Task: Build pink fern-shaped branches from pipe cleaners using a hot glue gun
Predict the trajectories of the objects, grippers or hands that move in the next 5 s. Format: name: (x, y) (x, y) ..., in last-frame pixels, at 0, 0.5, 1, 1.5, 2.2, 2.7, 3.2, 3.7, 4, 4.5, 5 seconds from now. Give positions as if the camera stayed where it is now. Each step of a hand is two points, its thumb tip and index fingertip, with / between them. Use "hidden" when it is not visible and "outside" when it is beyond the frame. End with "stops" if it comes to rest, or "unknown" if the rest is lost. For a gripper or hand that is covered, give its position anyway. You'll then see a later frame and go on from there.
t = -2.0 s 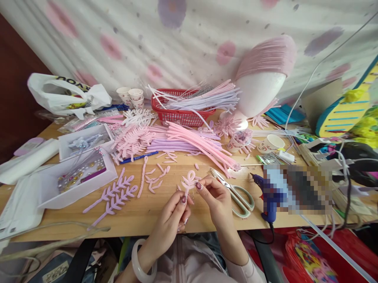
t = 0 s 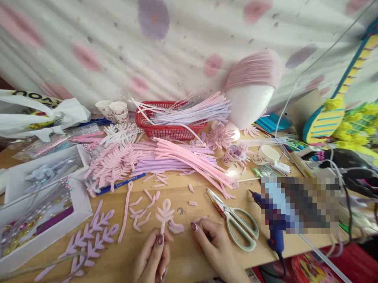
pink pipe cleaner fern branch: hidden hidden hidden (182, 230) (207, 265) (209, 267) (208, 268) (204, 262) (204, 261) (206, 265) (210, 276)
right hand: (194, 225)/(205, 244) (194, 236)/(202, 251) (192, 238)/(199, 250) (194, 240)/(189, 227) outside/(190, 241) outside/(194, 244) outside/(193, 248) (231, 275)/(196, 242) (228, 270)/(195, 242) (231, 276)/(193, 242) outside/(194, 238)

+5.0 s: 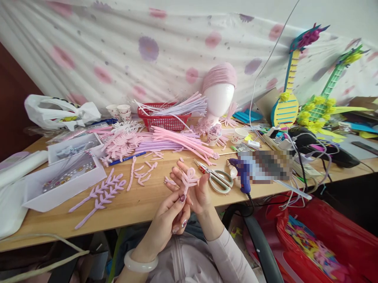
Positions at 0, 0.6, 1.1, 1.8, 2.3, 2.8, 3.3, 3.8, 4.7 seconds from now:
pink pipe cleaner fern branch: (188, 180) (188, 181) (159, 166) (165, 167) (168, 169) (170, 169) (170, 169) (171, 169) (164, 167)
blue hot glue gun: (243, 171) (243, 171) (242, 169) (241, 173) (195, 195) (194, 195) (194, 196) (192, 194) (242, 168)
left hand: (186, 195)/(190, 205) (184, 195)/(188, 206) (162, 183)/(167, 186) (165, 185)/(170, 191) (166, 186)/(170, 193) (168, 186)/(172, 193) (168, 186)/(172, 193) (168, 186)/(171, 195) (166, 185)/(167, 192)
right hand: (208, 175)/(179, 165) (208, 174)/(181, 164) (240, 184)/(249, 197) (226, 172)/(228, 175) (184, 199)/(194, 204) (181, 198)/(195, 204) (182, 199)/(195, 205) (181, 198)/(194, 204) (234, 163)/(236, 172)

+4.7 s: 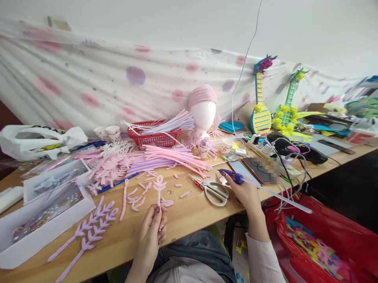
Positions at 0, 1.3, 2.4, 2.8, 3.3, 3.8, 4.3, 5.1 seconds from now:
pink pipe cleaner fern branch: (159, 187) (147, 186) (151, 185) (152, 185) (152, 186) (162, 186) stops
short pink pipe cleaner piece: (168, 204) (165, 204) (166, 216) (165, 214) (168, 212) (174, 210) stops
left hand: (162, 206)/(165, 214) (157, 203)/(158, 209) (164, 205)/(159, 213) (165, 206)/(161, 213) (164, 205)/(159, 211) (170, 207)/(166, 215) (169, 207)/(167, 215) (166, 207)/(166, 215)
right hand: (226, 173)/(229, 182) (170, 198)/(169, 201) (170, 218)/(165, 220) (171, 215)/(164, 220) (174, 212)/(169, 213) (177, 207)/(175, 211) (179, 204)/(175, 207) (181, 202)/(179, 207)

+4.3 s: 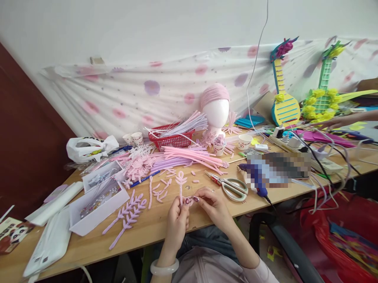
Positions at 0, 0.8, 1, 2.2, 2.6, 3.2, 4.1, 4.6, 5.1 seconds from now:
short pink pipe cleaner piece: (191, 201) (192, 202) (190, 203) (183, 186) stops
right hand: (197, 196)/(194, 199) (198, 195)/(198, 200) (197, 195)/(196, 200) (190, 182)/(189, 186) (191, 182)/(190, 185) (191, 182)/(191, 186) (189, 183)/(188, 185) (189, 183)/(188, 183) (188, 184)/(189, 186)

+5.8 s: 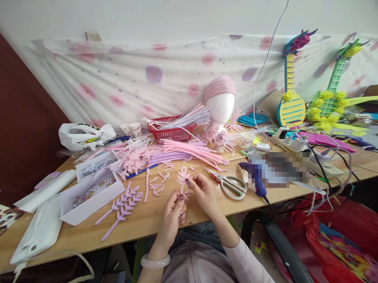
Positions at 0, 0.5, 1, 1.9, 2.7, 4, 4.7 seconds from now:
pink pipe cleaner fern branch: (183, 177) (182, 177) (182, 177) (173, 175) (178, 176) (187, 178) (186, 178)
blue hot glue gun: (256, 175) (256, 175) (256, 175) hidden (250, 192) (211, 208) (220, 202)
short pink pipe cleaner piece: (183, 182) (183, 182) (182, 182) (174, 179) (178, 180) (186, 183) (185, 183)

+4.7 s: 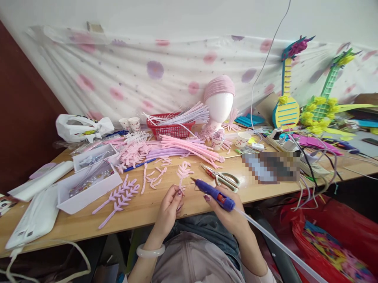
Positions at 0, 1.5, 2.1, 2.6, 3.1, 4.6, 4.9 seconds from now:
pink pipe cleaner fern branch: (183, 172) (158, 166) (162, 166) (163, 166) (164, 167) (172, 168) (172, 168)
blue hot glue gun: (214, 194) (244, 168) stops
short pink pipe cleaner piece: (182, 176) (158, 170) (162, 170) (163, 170) (164, 171) (172, 172) (171, 171)
short pink pipe cleaner piece: hidden (176, 187) (170, 191) (170, 192) (172, 193) (177, 187) (174, 178)
left hand: (181, 190)/(181, 198) (164, 182)/(162, 190) (168, 185)/(165, 193) (169, 186)/(165, 195) (168, 185)/(166, 194) (167, 186)/(170, 192) (168, 186)/(171, 193)
right hand: (206, 194)/(213, 203) (183, 188)/(180, 192) (177, 193)/(172, 195) (176, 195)/(172, 197) (179, 192)/(177, 196) (184, 183)/(185, 188) (181, 175)/(183, 179)

